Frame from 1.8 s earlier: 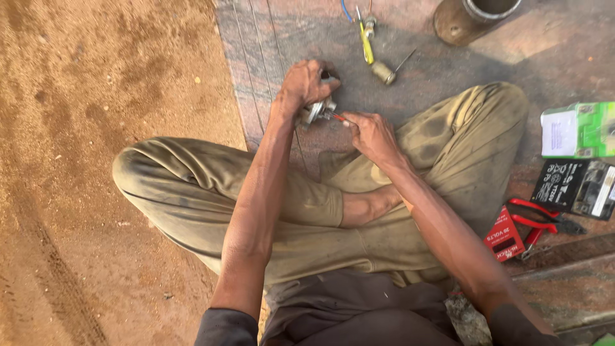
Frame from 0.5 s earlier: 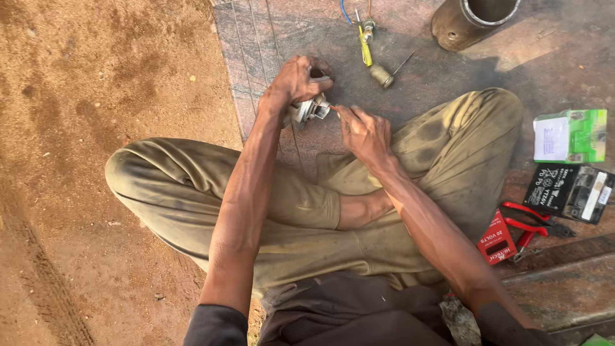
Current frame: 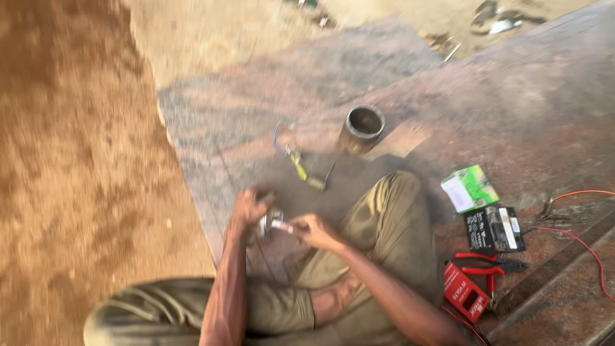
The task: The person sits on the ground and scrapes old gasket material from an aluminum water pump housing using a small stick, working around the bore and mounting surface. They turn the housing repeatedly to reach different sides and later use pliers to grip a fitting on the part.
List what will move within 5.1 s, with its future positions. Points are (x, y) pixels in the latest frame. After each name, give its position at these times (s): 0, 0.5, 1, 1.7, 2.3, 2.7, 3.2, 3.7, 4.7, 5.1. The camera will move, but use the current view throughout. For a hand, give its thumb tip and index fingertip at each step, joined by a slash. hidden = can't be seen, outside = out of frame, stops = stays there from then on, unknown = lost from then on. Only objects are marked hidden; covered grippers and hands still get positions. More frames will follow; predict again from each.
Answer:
red hacksaw blade: (287, 228) (304, 197) (308, 216) (304, 195) (295, 215) (295, 220) (299, 217) (294, 215) (290, 202) (290, 199)
left hand: (275, 196)/(270, 185) (276, 186)/(269, 181) (279, 222)/(264, 190) (280, 235)/(264, 179) (279, 236)/(268, 200) (278, 241)/(264, 200) (278, 243)/(276, 206) (279, 241)/(275, 205) (277, 231)/(275, 195) (276, 232)/(278, 196)
right hand: (285, 230)/(286, 229) (299, 205)/(302, 184) (300, 202)/(296, 190) (307, 201)/(307, 189) (300, 229)/(293, 214) (301, 226)/(294, 216) (303, 227)/(296, 216) (299, 224)/(293, 215) (300, 213)/(290, 203) (300, 209)/(290, 201)

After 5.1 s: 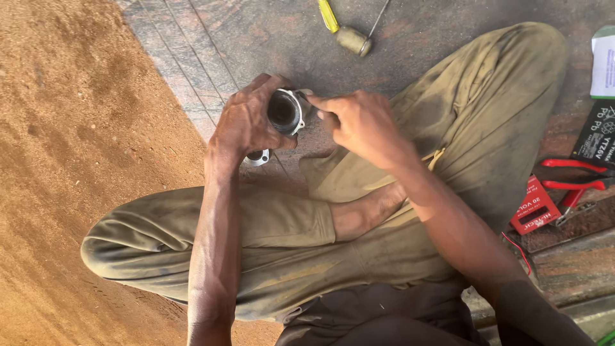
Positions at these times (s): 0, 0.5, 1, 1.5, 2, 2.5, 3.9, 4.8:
aluminum pump housing: (281, 113) (279, 108) (283, 109) (284, 108) (286, 108) (285, 108) (290, 104) (291, 103)
red hacksaw blade: (308, 95) (326, 94) (337, 96) (322, 106) (319, 101) stops
left hand: (290, 146)/(290, 88) (279, 134)/(297, 84) (290, 127)/(301, 85) (286, 133)/(299, 90) (287, 133)/(299, 86) (288, 132)/(301, 89) (298, 128)/(285, 68) (297, 127)/(287, 69)
right hand: (325, 113)/(309, 98) (340, 100)/(325, 88) (335, 106)/(319, 93) (325, 111)/(323, 101) (324, 104)/(323, 98) (322, 106)/(325, 99) (325, 107)/(318, 85) (325, 108)/(316, 88)

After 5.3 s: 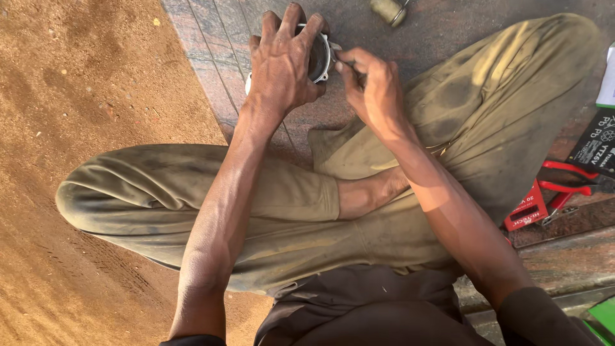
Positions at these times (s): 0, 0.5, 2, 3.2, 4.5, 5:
aluminum pump housing: (314, 60) (314, 59) (314, 60) (281, 56) (296, 39) (298, 69)
red hacksaw blade: (337, 54) (340, 62) (341, 57) (362, 49) (337, 55) (330, 35)
left hand: (315, 90)/(321, 24) (314, 86)/(320, 27) (312, 87)/(312, 24) (297, 87)/(278, 13) (299, 44)/(273, 3) (301, 79)/(291, 11)
right hand: (341, 62)/(340, 55) (342, 72)/(341, 58) (348, 69)/(346, 57) (357, 59)/(358, 35) (320, 63)/(340, 11) (325, 83)/(321, 33)

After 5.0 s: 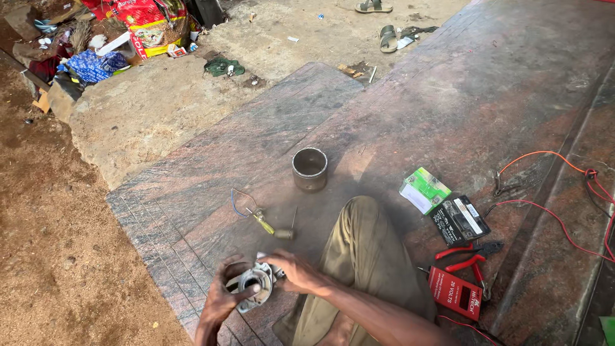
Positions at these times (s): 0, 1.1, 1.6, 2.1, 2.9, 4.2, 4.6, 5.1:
red hacksaw blade: (264, 257) (289, 286) (294, 295) (289, 294) (296, 296) (296, 298) (287, 292) (272, 291)
left hand: (258, 290)/(240, 257) (274, 297)/(259, 266) (278, 301)/(261, 267) (280, 300)/(260, 268) (280, 299)/(258, 269) (270, 283)/(241, 265) (230, 270)/(218, 264) (241, 274)/(236, 266)
right hand: (275, 284)/(258, 258) (277, 281)/(276, 277) (286, 289)/(280, 281) (287, 296)/(277, 279) (284, 290)/(275, 280) (285, 296)/(281, 290) (279, 290)/(272, 274) (273, 293)/(264, 283)

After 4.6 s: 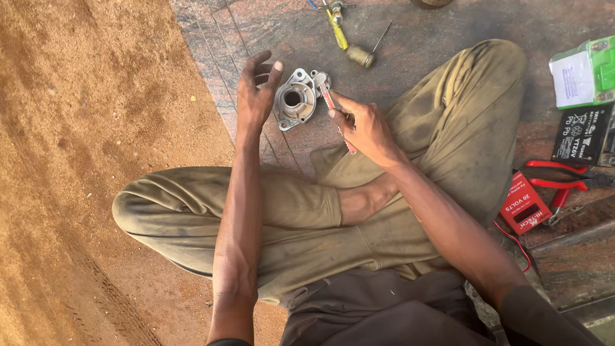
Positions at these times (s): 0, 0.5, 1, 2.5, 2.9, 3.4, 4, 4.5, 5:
aluminum pump housing: (299, 98) (298, 98) (307, 116) (304, 112) (304, 109) (303, 107) (302, 110) (310, 113) (309, 110)
red hacksaw blade: (336, 117) (320, 109) (326, 113) (348, 88) stops
wooden-handled wire pick: (362, 56) (362, 56) (362, 56) (373, 89) (341, 116) (327, 113) (334, 108) (341, 104) (337, 118)
left hand: (281, 66)/(266, 53) (292, 76)/(287, 63) (311, 93)/(317, 87) (302, 145)/(297, 83) (302, 144)/(299, 83) (301, 142)/(300, 84) (305, 141)/(304, 84) (315, 143)/(302, 92) (316, 141)/(300, 88)
right hand: (331, 112)/(329, 90) (324, 113)/(316, 97) (336, 109)/(319, 104) (359, 105)/(366, 97) (331, 120)/(329, 110) (330, 114)/(321, 108) (305, 112)/(298, 108) (348, 110)/(319, 94) (345, 115)/(326, 106)

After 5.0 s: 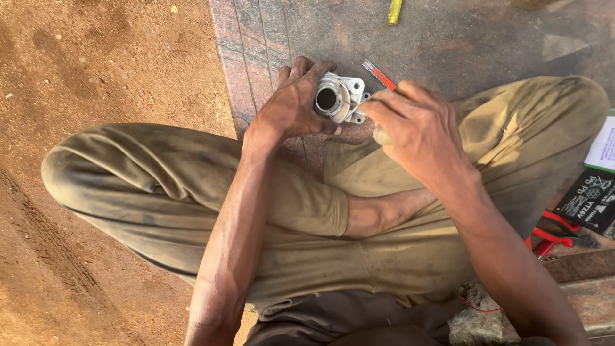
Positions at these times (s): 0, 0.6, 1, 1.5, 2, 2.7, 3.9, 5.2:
wooden-handled wire pick: (382, 133) (385, 129) (396, 128) (394, 112) (382, 138) (382, 141) (391, 135) (374, 156)
left hand: (332, 136)/(331, 63) (334, 136)/(332, 61) (334, 135)/(334, 60) (331, 136)/(331, 65) (327, 137)/(328, 66) (325, 137)/(329, 60) (322, 136)/(345, 50) (313, 144)/(334, 58)
right hand: (386, 124)/(369, 108) (380, 120)/(362, 100) (383, 119)/(383, 108) (371, 117)/(375, 113) (368, 133)/(367, 122) (381, 138)/(368, 119) (379, 124)/(369, 110) (366, 145)/(359, 130)

